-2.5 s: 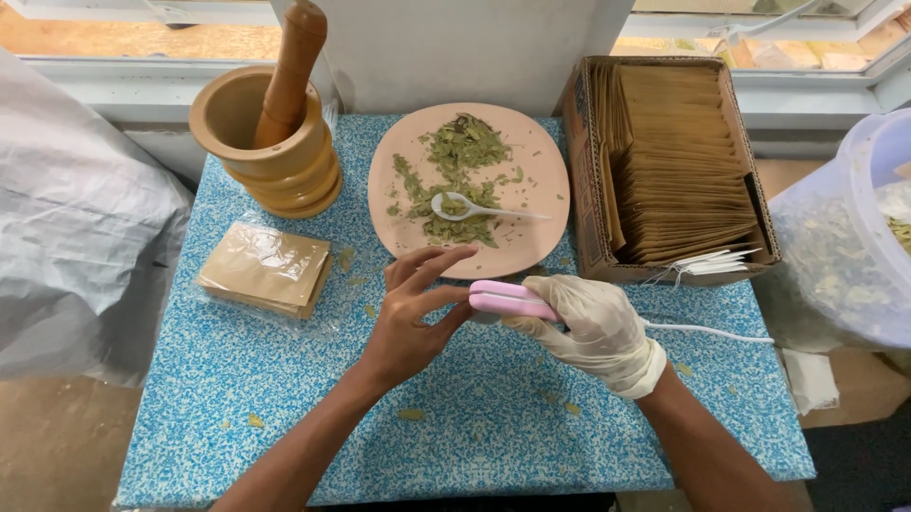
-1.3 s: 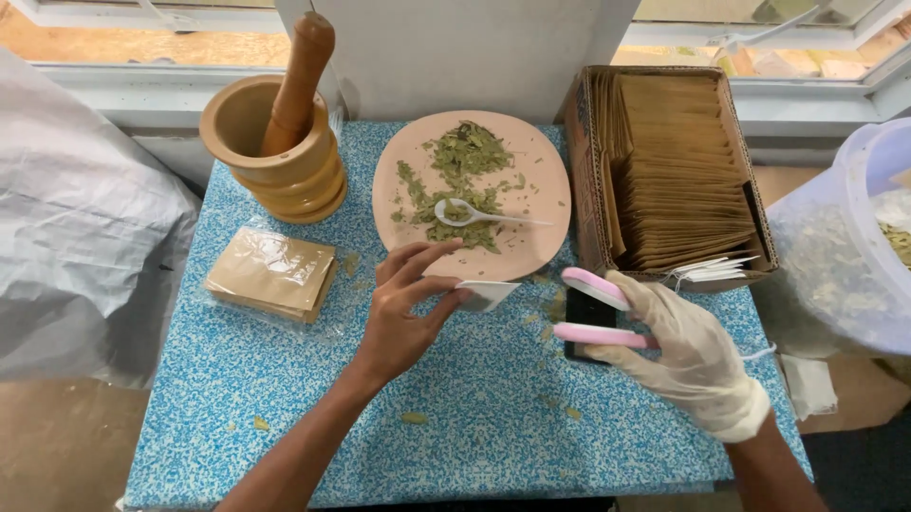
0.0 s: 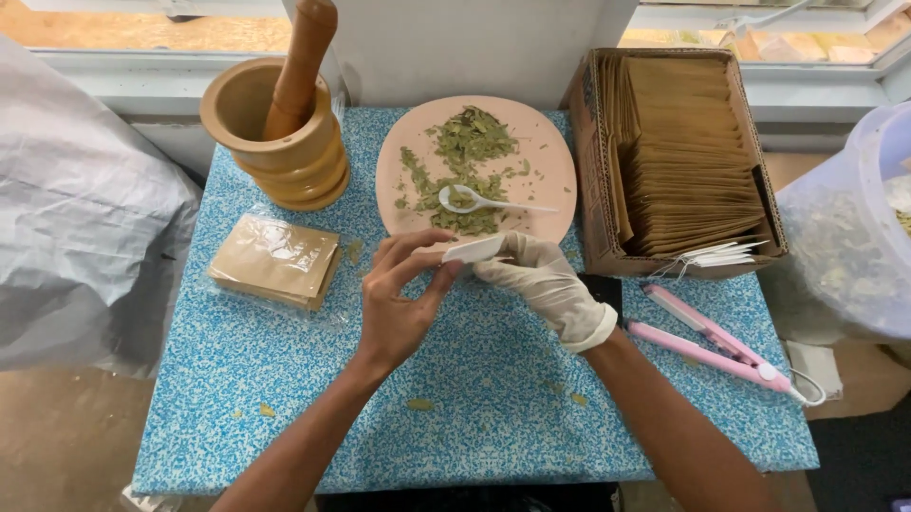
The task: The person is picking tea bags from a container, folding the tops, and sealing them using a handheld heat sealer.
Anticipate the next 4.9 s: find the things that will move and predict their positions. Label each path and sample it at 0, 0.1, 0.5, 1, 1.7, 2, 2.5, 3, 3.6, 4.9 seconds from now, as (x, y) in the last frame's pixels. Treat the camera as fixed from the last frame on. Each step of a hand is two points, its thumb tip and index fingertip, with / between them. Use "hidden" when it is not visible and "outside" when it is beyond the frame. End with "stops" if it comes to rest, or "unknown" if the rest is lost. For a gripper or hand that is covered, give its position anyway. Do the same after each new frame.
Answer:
small white tea bag: (474, 252) (475, 253) (473, 260) (469, 268) (316, 213) (310, 218) (303, 219) (302, 218) (306, 218) (465, 267)
brown paper envelope: hidden hidden hidden hidden hidden hidden hidden hidden (348, 276) (492, 316)
left hand: (459, 263)/(457, 265) (458, 263)/(458, 264) (474, 282)/(452, 246) (471, 283)/(471, 278) (317, 218)/(316, 219) (314, 225)/(312, 226) (308, 226)/(305, 226) (306, 228)/(304, 227) (309, 227)/(306, 227) (467, 285)/(466, 278)
right hand: (469, 267)/(474, 250) (470, 265)/(481, 262) (476, 264)/(497, 275) (460, 275)/(475, 278) (323, 290)/(345, 283) (317, 279)/(341, 279) (325, 282)/(333, 279) (314, 286)/(329, 278) (354, 288)/(371, 278) (502, 285)/(501, 284)

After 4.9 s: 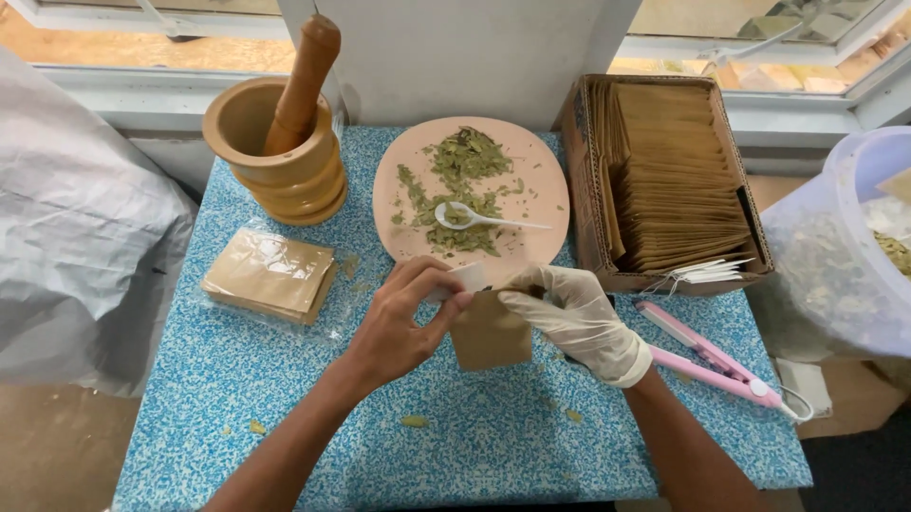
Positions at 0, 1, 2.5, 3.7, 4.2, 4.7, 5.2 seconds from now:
small white tea bag: (464, 280) (464, 283) (471, 300) (453, 260) (452, 259) (447, 254) (457, 263)
brown paper envelope: (490, 330) (473, 321) (479, 325) (474, 326) (471, 317) (487, 332) (493, 326)
left hand: (466, 299)/(465, 291) (461, 302)/(461, 295) (472, 320)/(464, 317) (469, 297)/(452, 275) (466, 294)/(455, 277) (452, 288)/(453, 275) (458, 291)/(461, 282)
right hand: (500, 299)/(499, 298) (492, 299)/(492, 288) (502, 299)/(490, 296) (481, 309)/(482, 315) (472, 296)/(477, 315) (480, 308)/(486, 323) (490, 376)/(501, 341)

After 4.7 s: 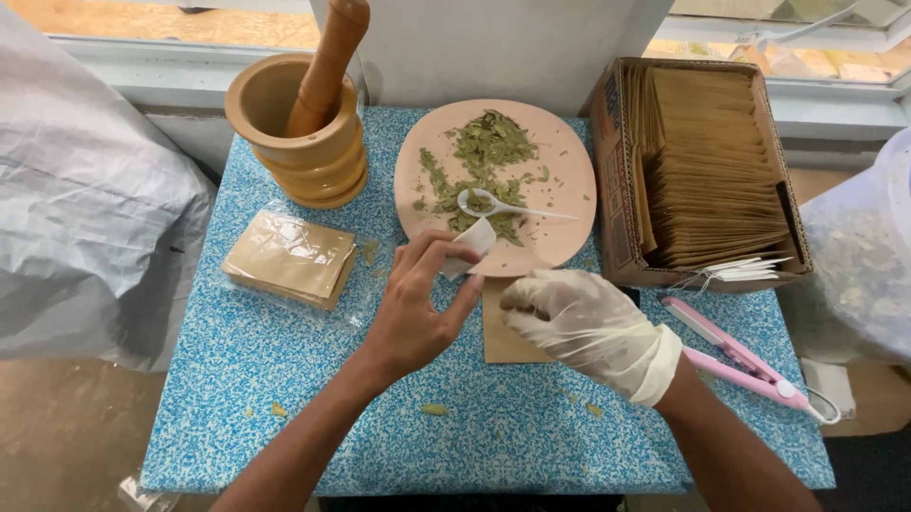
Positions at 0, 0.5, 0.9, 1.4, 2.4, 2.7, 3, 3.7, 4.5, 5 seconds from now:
small white tea bag: (471, 245) (481, 254) (485, 258) (469, 246) (487, 283) (488, 284) (494, 277) (475, 262) (460, 290) (447, 247)
brown paper envelope: (510, 324) (511, 316) (505, 307) (476, 302) (503, 304) (505, 305) (503, 310) (482, 236) (483, 229) (514, 212)
left hand: (476, 280)/(477, 266) (482, 283)/(485, 274) (485, 290)/(489, 281) (470, 271)/(468, 265) (488, 298)/(485, 295) (489, 299)/(484, 296) (490, 295)/(486, 288) (498, 282)/(474, 274) (481, 275)/(475, 279) (465, 257)/(453, 262)
right hand: (503, 300)/(509, 315) (507, 366)/(520, 331) (523, 320)/(522, 318) (510, 278)/(505, 274) (506, 300)/(500, 293) (520, 295)/(509, 287) (517, 292)/(508, 289) (495, 277)/(493, 264) (501, 267)/(498, 245) (555, 257)/(543, 242)

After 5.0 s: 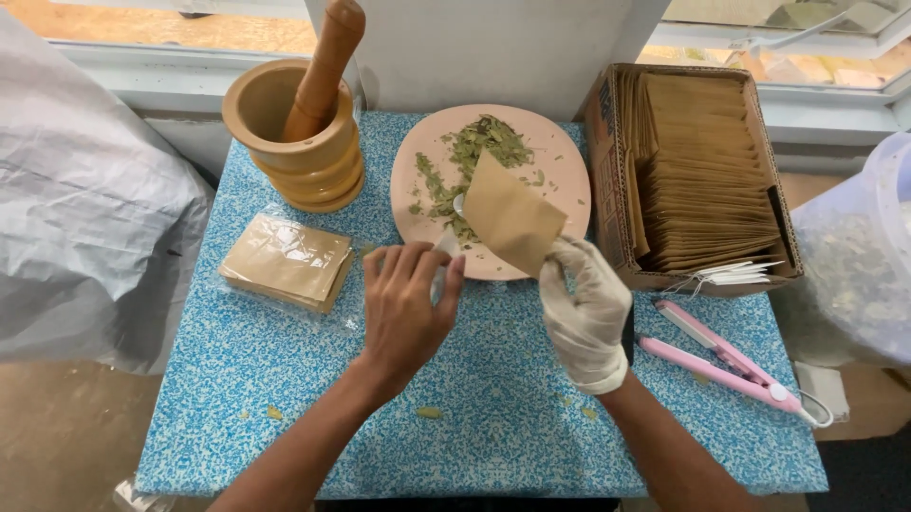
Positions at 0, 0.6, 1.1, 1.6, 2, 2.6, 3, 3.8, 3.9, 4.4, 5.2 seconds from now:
small white tea bag: (446, 249) (440, 242) (435, 236) (442, 228) (445, 226) (449, 233) (430, 242) (435, 230) (441, 229) stops
brown paper envelope: (512, 215) (488, 242) (499, 246) (497, 242) (500, 250) (506, 249) (499, 248) (499, 250) stops
left hand: (463, 259)/(451, 264) (449, 243)/(439, 241) (456, 252)/(448, 251) (454, 252)/(446, 254) (454, 253)/(448, 252) (455, 255)/(450, 256) (453, 250)/(445, 256) (451, 247)/(444, 253) (451, 248)/(445, 253) (446, 246)/(440, 253) (452, 251)/(448, 253)
right hand: (552, 259)/(541, 244) (549, 245)/(539, 225) (530, 253)/(543, 239) (533, 251)/(545, 234) (533, 259)/(548, 240) (542, 251)/(556, 240) (527, 255)/(544, 230) (522, 263)/(539, 232) (523, 263)/(538, 238) (544, 279)/(546, 267) (571, 252)/(541, 254)

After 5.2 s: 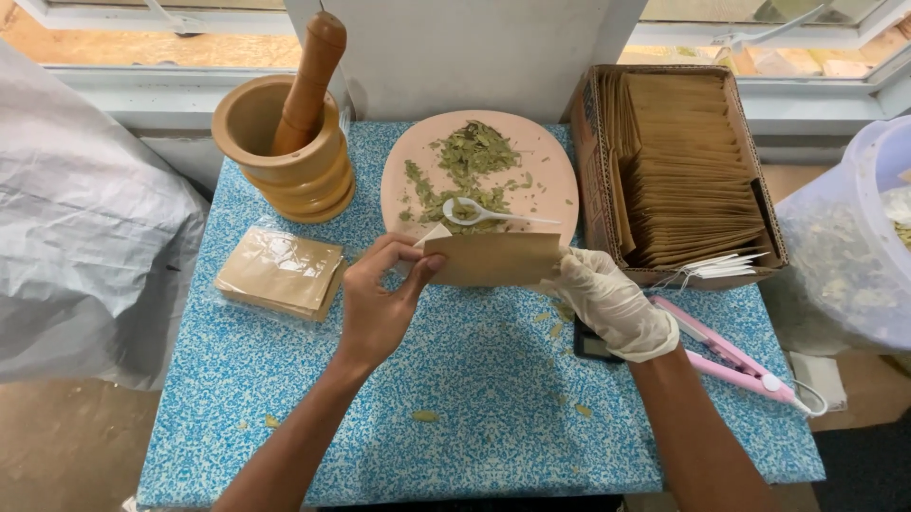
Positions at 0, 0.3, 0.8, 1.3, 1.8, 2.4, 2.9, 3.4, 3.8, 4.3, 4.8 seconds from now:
brown paper envelope: (491, 259) (494, 268) (492, 270) (500, 246) (503, 247) (496, 263) (501, 268) (502, 272) (510, 266) (509, 259) (497, 275)
right hand: (558, 255)/(530, 258) (569, 260)/(544, 267) (551, 261)/(520, 273) (588, 249)/(535, 235) (586, 246)/(535, 237) (569, 258)/(515, 248) (561, 260)/(510, 258) (560, 268)/(510, 262) (571, 267)/(518, 257) (567, 267)/(517, 256) (559, 276)/(516, 267)

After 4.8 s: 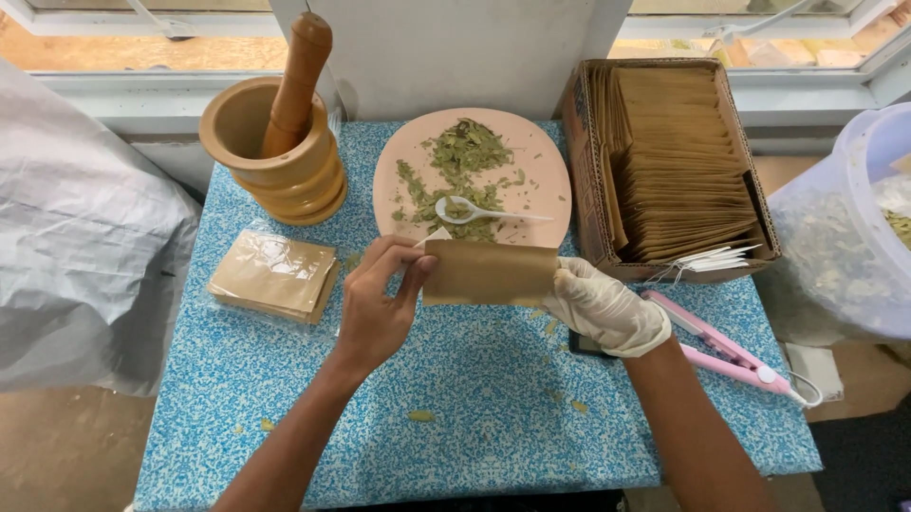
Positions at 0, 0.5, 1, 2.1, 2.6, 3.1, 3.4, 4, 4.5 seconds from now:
small white tea bag: (434, 238) (433, 234) (422, 234) (482, 263) (482, 261) (470, 251) (474, 256) (496, 275) (515, 236)
brown paper envelope: (490, 272) (489, 269) (489, 267) (460, 311) (458, 306) (443, 298) (449, 301) (464, 316) (450, 298)
left hand: (432, 258)/(433, 263) (431, 255)/(431, 258) (422, 247)/(420, 255) (496, 352)/(485, 270) (485, 342)/(479, 266) (475, 329)/(469, 258) (483, 336)/(469, 265) (487, 352)/(489, 290) (477, 318)/(472, 259)
right hand: (552, 271)/(509, 263) (544, 260)/(514, 261) (552, 255)/(531, 258) (522, 313)/(472, 291) (522, 306)/(483, 284) (524, 265)/(496, 278) (527, 243)/(525, 246) (496, 279)/(490, 253) (534, 238)/(539, 232)

